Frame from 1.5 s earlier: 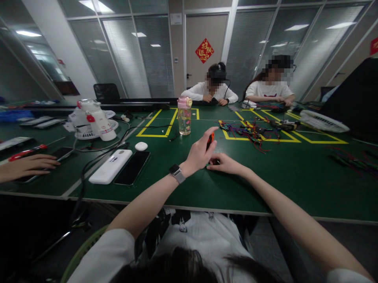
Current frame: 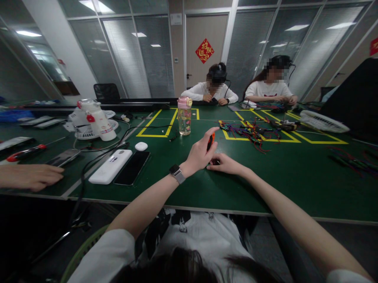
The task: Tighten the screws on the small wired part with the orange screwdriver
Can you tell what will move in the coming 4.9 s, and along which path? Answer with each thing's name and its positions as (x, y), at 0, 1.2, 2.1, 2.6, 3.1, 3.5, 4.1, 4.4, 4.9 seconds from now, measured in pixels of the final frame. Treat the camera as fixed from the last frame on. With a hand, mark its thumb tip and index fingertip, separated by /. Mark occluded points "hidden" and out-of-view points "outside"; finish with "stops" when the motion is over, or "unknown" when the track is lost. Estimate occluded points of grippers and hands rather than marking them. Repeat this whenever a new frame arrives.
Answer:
small black wired part: (214, 163) (214, 163) (215, 163) (214, 163) (213, 163) (213, 163) (205, 164) stops
left hand: (216, 143)/(218, 128) (215, 143)/(217, 128) (215, 144)/(217, 128) (215, 144)/(217, 128) (212, 139)/(217, 126) (211, 137)/(214, 130) (206, 136)/(213, 130) stops
right hand: (207, 168)/(207, 167) (207, 168)/(208, 167) (207, 168)/(208, 167) (207, 168)/(207, 167) (207, 168)/(207, 167) (205, 168)/(206, 166) (202, 168)/(195, 162) stops

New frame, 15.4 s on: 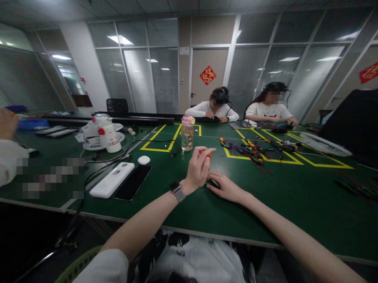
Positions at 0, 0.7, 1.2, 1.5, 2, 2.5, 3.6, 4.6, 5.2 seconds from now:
left hand: (207, 157)/(215, 150) (211, 158)/(215, 152) (212, 159)/(217, 151) (213, 160)/(218, 151) stops

